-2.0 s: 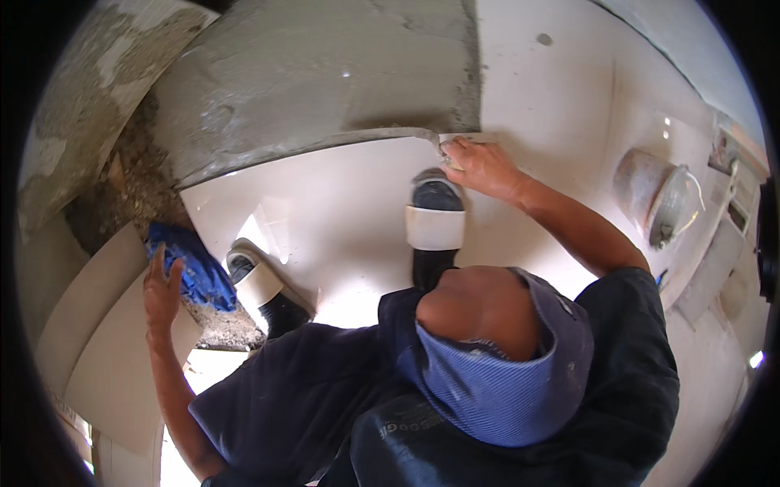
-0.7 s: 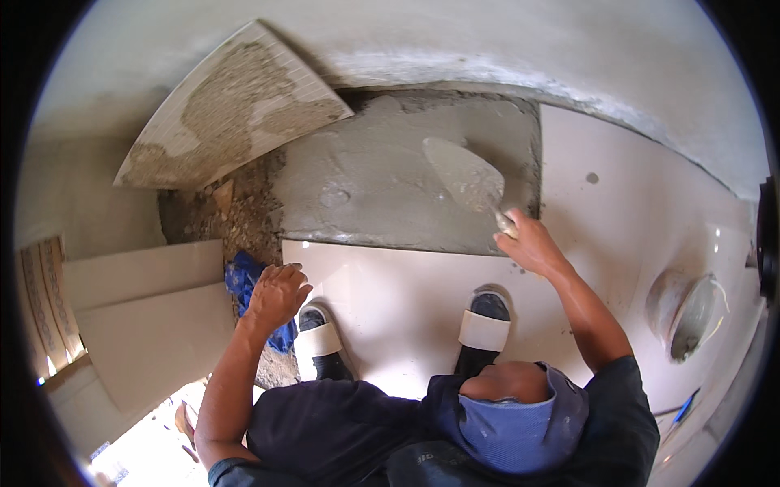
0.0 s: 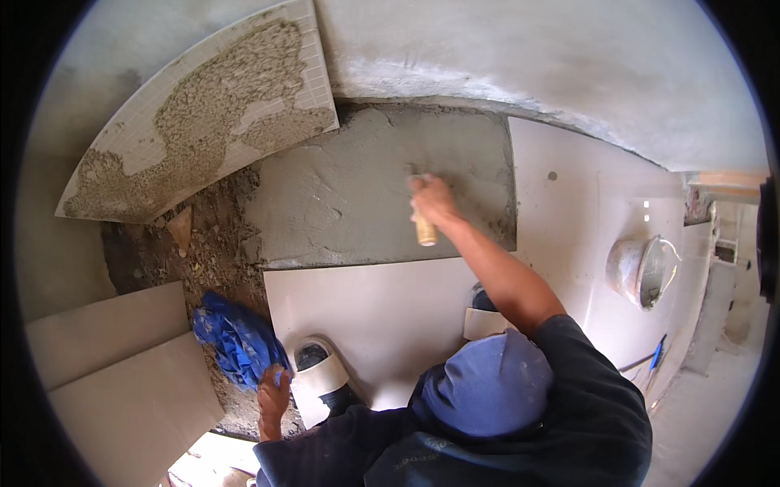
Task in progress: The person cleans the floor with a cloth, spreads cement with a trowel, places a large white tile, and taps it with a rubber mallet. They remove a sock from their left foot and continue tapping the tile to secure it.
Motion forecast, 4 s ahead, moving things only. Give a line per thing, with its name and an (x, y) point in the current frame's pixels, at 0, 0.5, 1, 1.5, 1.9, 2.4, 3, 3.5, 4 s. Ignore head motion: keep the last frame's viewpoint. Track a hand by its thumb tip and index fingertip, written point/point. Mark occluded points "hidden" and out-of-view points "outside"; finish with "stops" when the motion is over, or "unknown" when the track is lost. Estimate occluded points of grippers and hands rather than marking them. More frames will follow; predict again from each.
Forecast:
trowel with wooden handle: (418, 180) (452, 211) (363, 208) (254, 247) (239, 250) stops
blue cloth: (240, 341) (240, 341) (240, 341) (231, 349) (230, 356) (210, 453) (718, 393) (609, 279) (570, 267)
left hand: (285, 376)/(280, 371) (266, 358)/(255, 351) (268, 362)/(257, 360) (259, 385)/(256, 382) (246, 403)/(243, 400) (146, 438)/(136, 434) unknown
right hand: (412, 181)/(415, 185) (459, 228)/(467, 221) (382, 229)/(397, 211) (261, 270)/(280, 253) (257, 334)/(241, 324) (213, 458)/(207, 453) (692, 353)/(695, 342) (574, 244)/(570, 240) (509, 250)/(513, 249)

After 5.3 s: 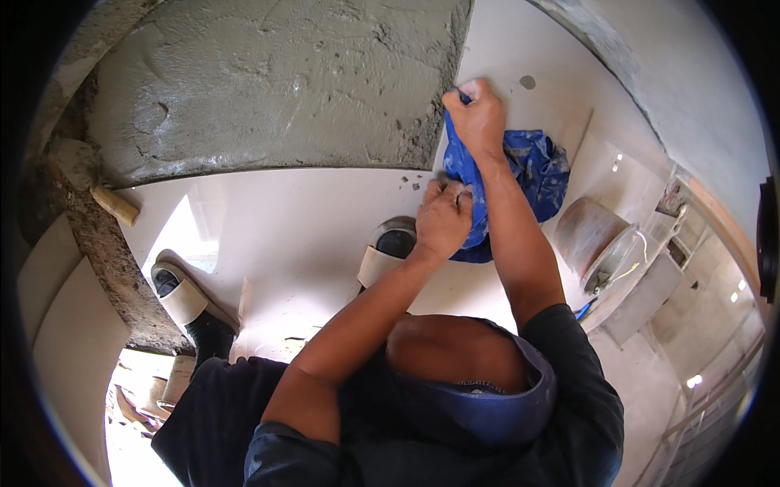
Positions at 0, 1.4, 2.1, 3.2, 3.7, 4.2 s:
blue cloth: (512, 183) (570, 179) (530, 123) (551, 246) (453, 286) (437, 287)
left hand: (465, 191)/(458, 186) (554, 221)/(543, 194) (465, 120)/(466, 127) (535, 284)/(545, 266) (463, 285)/(462, 277) (439, 244)/(448, 243)
right hand: (453, 91)/(463, 96) (614, 162)/(614, 151) (462, 49)/(473, 53) (608, 322)/(600, 317) (493, 228)/(502, 219) (436, 180)/(438, 170)

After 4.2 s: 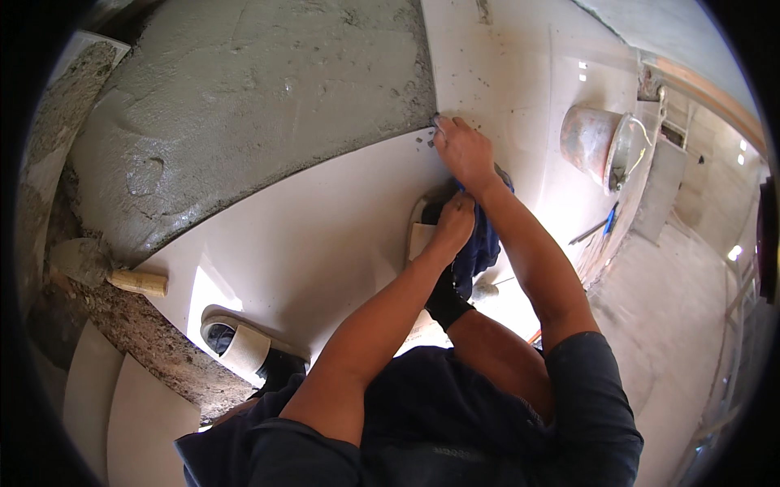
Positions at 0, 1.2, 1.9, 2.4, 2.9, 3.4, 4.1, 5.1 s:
trowel with wooden handle: (100, 269) (100, 269) (100, 269) (100, 269) (100, 269) (100, 269) (100, 269) (113, 258)
blue cloth: (483, 231) (475, 206) (475, 210) (457, 197) (397, 214) (304, 249) (224, 265) (324, 315)
left hand: (469, 190)/(475, 189) (438, 205)/(447, 202) (441, 205)/(437, 202) (404, 217)/(413, 206) (336, 239)/(347, 228) (247, 281)/(257, 263) (184, 315)/(195, 303) (141, 307)/(126, 309)
right hand: (441, 134)/(439, 126) (406, 146)/(406, 138) (411, 143)/(411, 135) (361, 158)/(359, 149) (284, 187)/(284, 176) (194, 233)/(193, 223) (129, 290)/(131, 280) (276, 299)/(299, 290)

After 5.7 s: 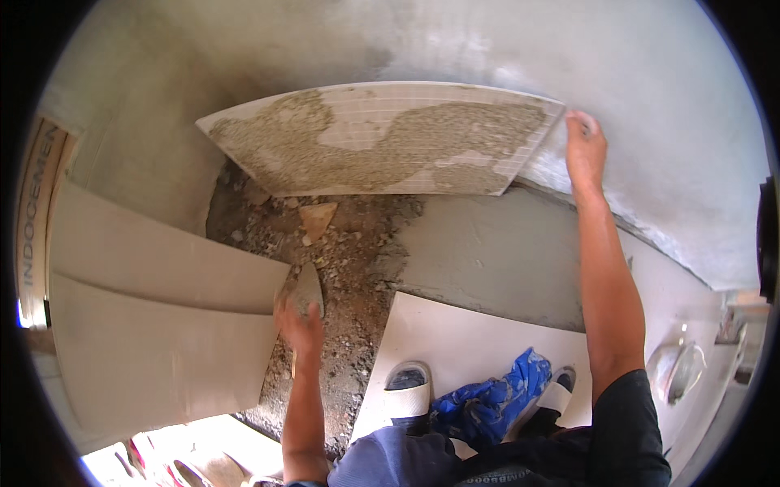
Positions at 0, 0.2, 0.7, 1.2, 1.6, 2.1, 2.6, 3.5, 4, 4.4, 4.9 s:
large white tile with mortar-patched back: (384, 140) (384, 140) (382, 143) (401, 144) (399, 159) (384, 170) (370, 190) (506, 323) (445, 294) (385, 256) (321, 357)
left hand: (315, 303)/(290, 292) (441, 171)/(420, 127) (220, 128)/(194, 143) (349, 93)/(337, 81) (324, 132)/(311, 108) (192, 128)/(176, 153) (211, 175)/(188, 192) (351, 359)/(342, 361) (321, 340)/(319, 352) (216, 351)/(210, 348) (157, 445)/(173, 436)
right hand: (570, 110)/(574, 112) (563, 108)/(568, 112) (560, 117)/(562, 118) (544, 147)/(535, 154) (565, 130)/(554, 143) (559, 136)/(550, 159) (565, 162)/(552, 177) (670, 395)/(677, 364) (598, 362)/(587, 367) (563, 348)/(559, 359) (510, 385)/(511, 390)

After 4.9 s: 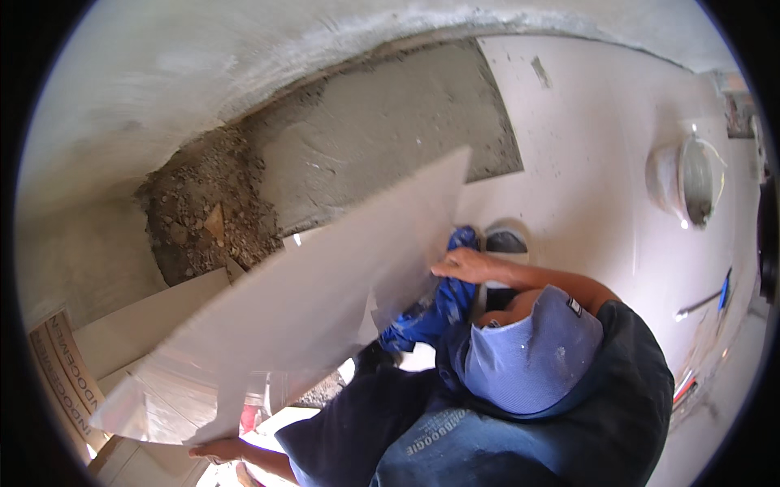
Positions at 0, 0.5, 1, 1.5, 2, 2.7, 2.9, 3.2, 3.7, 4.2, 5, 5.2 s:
trowel with wooden handle: (234, 270) (234, 270) (234, 270) (234, 270) (234, 270) (270, 282) (265, 286) (238, 302) (284, 173) (397, 144) (361, 116) (354, 96)
large white tile with mortar-patched back: (305, 317) (365, 275) (369, 409) (354, 393) (358, 390) (372, 405) (383, 406) (386, 381) (391, 349) hidden hidden hidden
left hand: (185, 439)/(202, 432) (211, 353)/(218, 342) (215, 462)/(220, 433) (227, 478)/(227, 443) (274, 453)/(274, 431) (292, 455)/(301, 445) (295, 462)/(304, 453) (295, 468)/(300, 442) (274, 459)/(275, 430) unknown
right hand: (433, 272)/(453, 273) (529, 228)/(522, 225) (455, 65)/(452, 72) (235, 260)/(259, 248) (243, 302)/(245, 284) (275, 311)/(274, 314) (270, 311)/(273, 310) (226, 299)/(234, 302) (273, 197)/(272, 188) (412, 139)/(411, 125) (363, 117)/(372, 104) (356, 102)/(366, 89)

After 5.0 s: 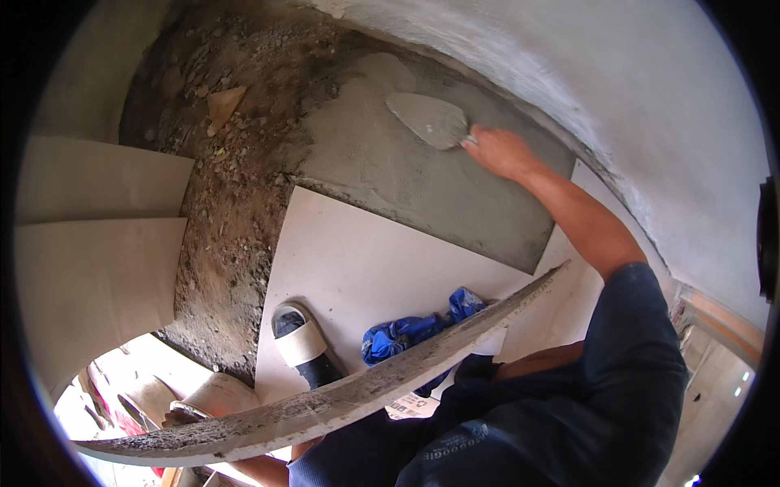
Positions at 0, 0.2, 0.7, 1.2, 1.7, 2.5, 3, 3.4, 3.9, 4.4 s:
trowel with wooden handle: (451, 131) (458, 109) (491, 129) (400, 122) (531, 182) (532, 146) (537, 134) (550, 122) (188, 418) (207, 424)
large white tile with mortar-patched back: hidden hidden hidden hidden hidden hidden (303, 335) (291, 262) (198, 248) (315, 247)
right hand: (467, 142)/(477, 136) (469, 123)/(481, 118) (500, 141)/(507, 140) (398, 120)/(409, 135) (543, 192)/(547, 192) (546, 189)/(558, 186) (556, 167)/(571, 157) (574, 162)/(583, 141) (186, 451)/(173, 450) (559, 284)/(561, 281)

